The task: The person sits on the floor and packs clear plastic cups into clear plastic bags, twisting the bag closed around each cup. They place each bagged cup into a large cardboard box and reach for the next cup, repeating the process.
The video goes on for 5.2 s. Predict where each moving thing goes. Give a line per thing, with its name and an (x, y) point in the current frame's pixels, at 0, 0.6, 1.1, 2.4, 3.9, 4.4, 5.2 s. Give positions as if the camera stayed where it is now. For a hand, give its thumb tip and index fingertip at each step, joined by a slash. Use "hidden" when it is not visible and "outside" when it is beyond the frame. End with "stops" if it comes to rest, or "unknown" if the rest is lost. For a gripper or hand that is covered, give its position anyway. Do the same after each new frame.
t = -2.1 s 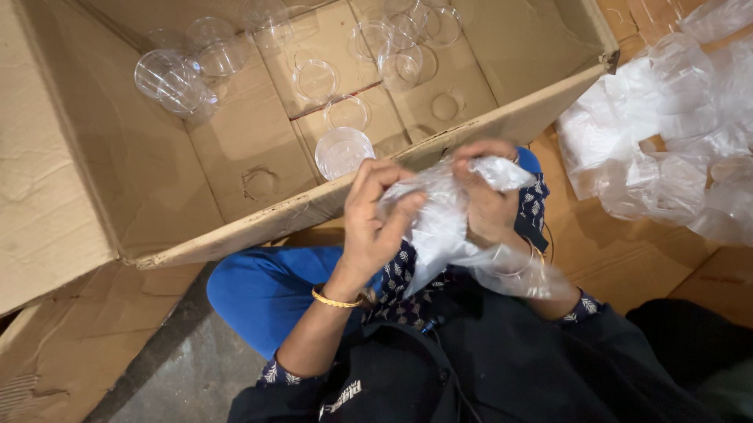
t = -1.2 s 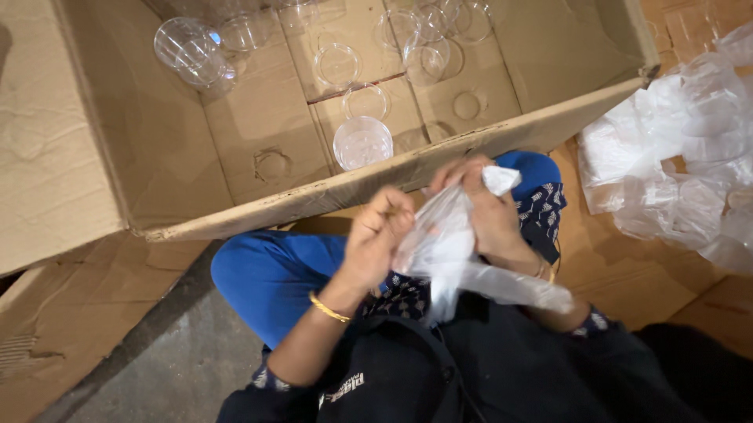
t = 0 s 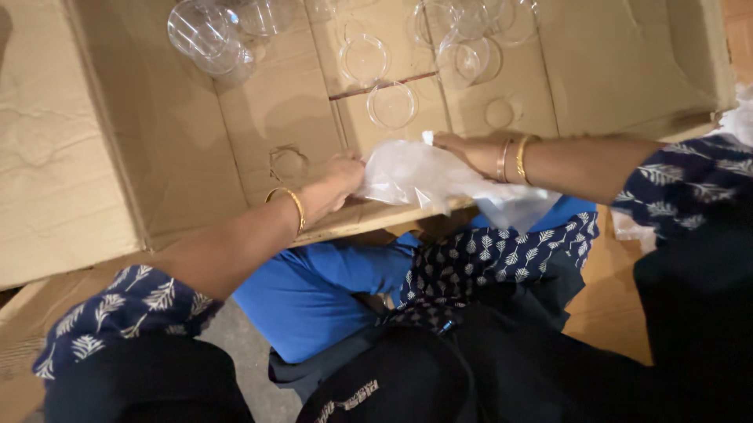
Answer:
bunch of clear plastic bags: (506, 200) (530, 259) (518, 166) (594, 180) (612, 26) (574, 11) (583, 7)
clear plastic bag: (412, 174) (483, 251) (399, 178) (420, 279) hidden hidden hidden
clear plastic cup: (397, 170) (366, 151) hidden (443, 217) hidden hidden hidden
clear plastic cup: hidden hidden (254, 134) (254, 134) (263, 117) (386, 88) hidden
left hand: (364, 159)/(370, 156) (447, 152)/(447, 156) (352, 128)/(352, 125) (430, 166)/(440, 171) (292, 151)/(288, 96) (373, 129)/(394, 70) (405, 163)/(409, 134)
right hand: (438, 145)/(439, 161) (464, 175)/(464, 161) (444, 96)/(446, 95) (507, 152)/(489, 158) outside/(502, 8) (460, 35)/(462, 18) (478, 42)/(462, 18)

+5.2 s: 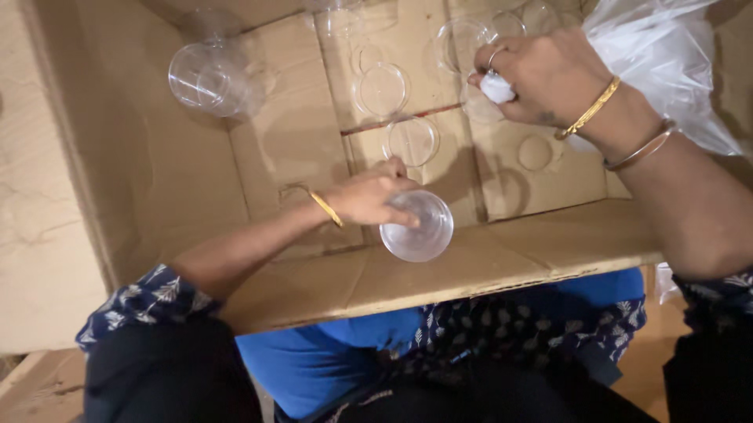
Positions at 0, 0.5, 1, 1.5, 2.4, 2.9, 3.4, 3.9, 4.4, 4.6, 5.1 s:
bunch of clear plastic bags: (647, 65) (659, 64) (657, 71) (650, 66) (648, 78) (574, 166) (515, 208) (555, 240) outside outside outside
clear plastic cup: (206, 79) (206, 79) (206, 79) (206, 79) (235, 131) (379, 250) (421, 274) (422, 269) (427, 262) stops
left hand: (413, 230)/(421, 191) (237, 31)/outside (304, 74)/(292, 51) (307, 121)/(295, 66) (272, 146)/(287, 100) (416, 292)/(475, 262) (417, 321)/(430, 256) (415, 330)/(413, 265) outside outside outside
right hand: (505, 97)/(486, 70) (511, 100)/(489, 75) (497, 88)/(492, 64) (504, 81)/(495, 58) (504, 81)/(493, 61) (451, 120)/(455, 104) (438, 165)/(417, 151) (532, 171)/(525, 164) outside outside (501, 416)/(520, 376)

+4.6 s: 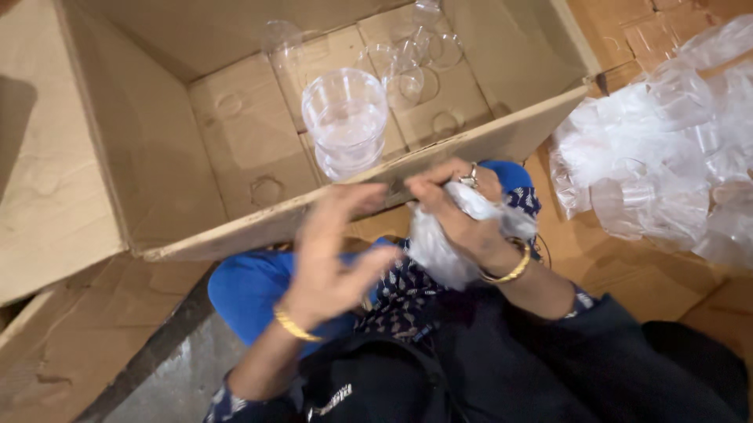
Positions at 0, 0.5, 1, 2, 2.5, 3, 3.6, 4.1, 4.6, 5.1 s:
bunch of clear plastic bags: (453, 235) (425, 244) (434, 228) (440, 194) (453, 170) (511, 189) (624, 135) (450, 212) (420, 223) (420, 228)
clear plastic bag: hidden hidden (399, 226) (365, 175) (368, 220) (433, 259) hidden hidden hidden hidden
clear plastic cup: (345, 110) (345, 110) (345, 110) (345, 110) (354, 150) (423, 264) hidden hidden hidden hidden
left hand: (394, 254)/(375, 195) (398, 228)/(393, 215) (365, 207)/(367, 208) (298, 141)/(261, 112) (294, 164)/(310, 172) (400, 203)/(408, 203) (377, 198)/(379, 188) (416, 216)/(398, 177) (404, 211)/(390, 200) (401, 204)/(389, 191)
right hand: (417, 185)/(418, 185) (400, 187)/(406, 159) (426, 189)/(432, 174) (407, 110)/(416, 96) (414, 133)/(410, 155) (479, 168)/(481, 171) (648, 146)/(648, 120) (458, 159)/(433, 129) (421, 184)/(425, 179) (418, 181)/(424, 176)

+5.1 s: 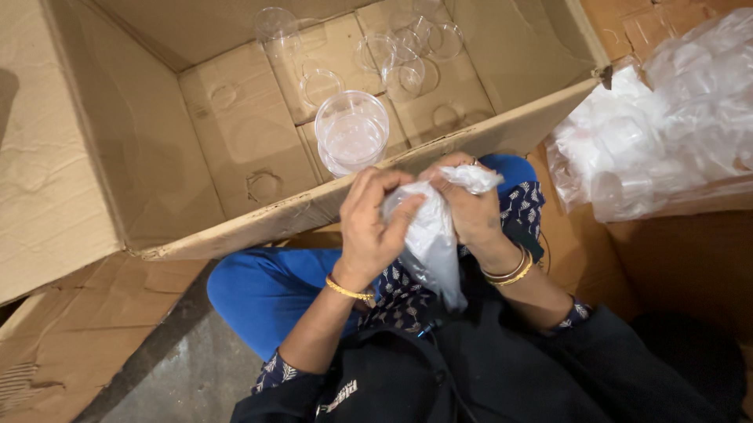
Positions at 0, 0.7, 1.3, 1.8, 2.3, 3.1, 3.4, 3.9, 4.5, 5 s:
bunch of clear plastic bags: (433, 223) (461, 231) (497, 134) (482, 143) (449, 187) (518, 185) (542, 159) (588, 111) (434, 212) (432, 208)
clear plastic bag: hidden (421, 258) (376, 158) (388, 175) (361, 215) (453, 208) (673, 94) hidden hidden hidden
clear plastic cup: (352, 128) (352, 128) (352, 128) (365, 134) (339, 130) (442, 214) hidden hidden hidden hidden
left hand: (416, 200)/(403, 186) (373, 211)/(372, 214) (309, 131)/(289, 107) (328, 135)/(322, 128) (286, 148)/(291, 126) (423, 251)/(428, 201) outside/(483, 408) (437, 416)/(466, 406) (408, 171)/(400, 166) (410, 184)/(397, 172)
right hand: (429, 175)/(434, 170) (444, 166)/(433, 172) (396, 105)/(402, 92) (397, 96)/(398, 96) (451, 136)/(440, 107) (570, 108)/(559, 105) (621, 120)/(633, 112) (635, 77)/(629, 70) (432, 161)/(439, 153) (418, 158)/(430, 159)

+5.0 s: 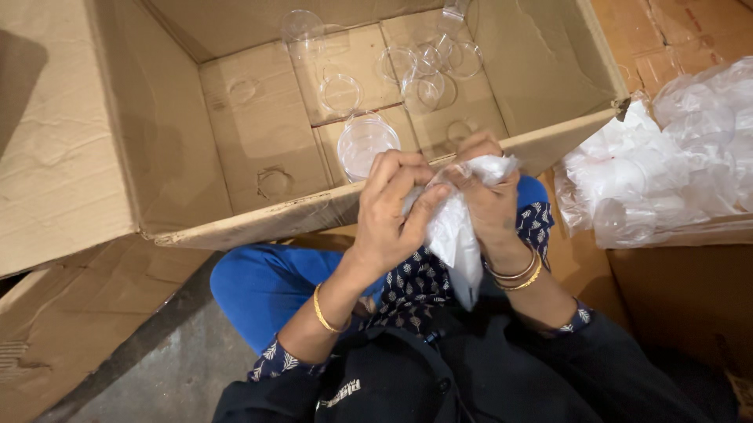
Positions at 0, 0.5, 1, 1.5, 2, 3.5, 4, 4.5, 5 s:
bunch of clear plastic bags: (456, 217) (483, 238) (479, 185) (492, 184) (485, 218) (649, 157) (460, 194) (460, 206) (461, 212)
clear plastic bag: hidden (430, 250) (388, 178) (389, 184) (422, 218) hidden (672, 15) stops
clear plastic cup: (367, 146) (367, 146) (367, 146) (374, 153) (399, 182) hidden hidden hidden hidden
left hand: (440, 192)/(428, 179) (373, 178)/(372, 189) (326, 136)/(327, 123) (336, 136)/(344, 148) (334, 155)/(344, 157) (412, 153)/(416, 119) (445, 156)/(441, 156) (440, 169)/(436, 167) (433, 166)/(429, 167)
right hand: (445, 168)/(457, 170) (451, 181)/(457, 184) (411, 112)/(421, 128) (390, 121)/(406, 134) (425, 127)/(418, 133) (688, 119)/(717, 100) (466, 156)/(483, 153) stops

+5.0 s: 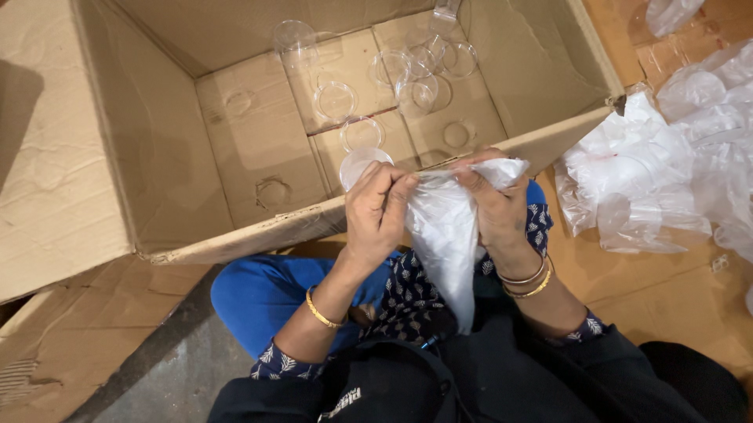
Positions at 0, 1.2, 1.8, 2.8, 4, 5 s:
bunch of clear plastic bags: (449, 223) (498, 229) (461, 183) (510, 183) hidden (647, 264)
clear plastic bag: hidden (403, 274) (383, 181) (430, 220) hidden hidden
clear plastic cup: (365, 170) (365, 170) (372, 181) (408, 196) hidden hidden
clear plastic cup: hidden hidden hidden hidden (371, 179) (526, 211)
left hand: (418, 179)/(414, 181) (335, 224)/(338, 208) (338, 180)/(338, 179) (363, 165)/(367, 164) (365, 190)/(376, 147) (511, 253)/(549, 188)
right hand: (458, 170)/(467, 164) (473, 188)/(482, 180) (389, 158)/(400, 163) (437, 152)/(441, 154) unknown

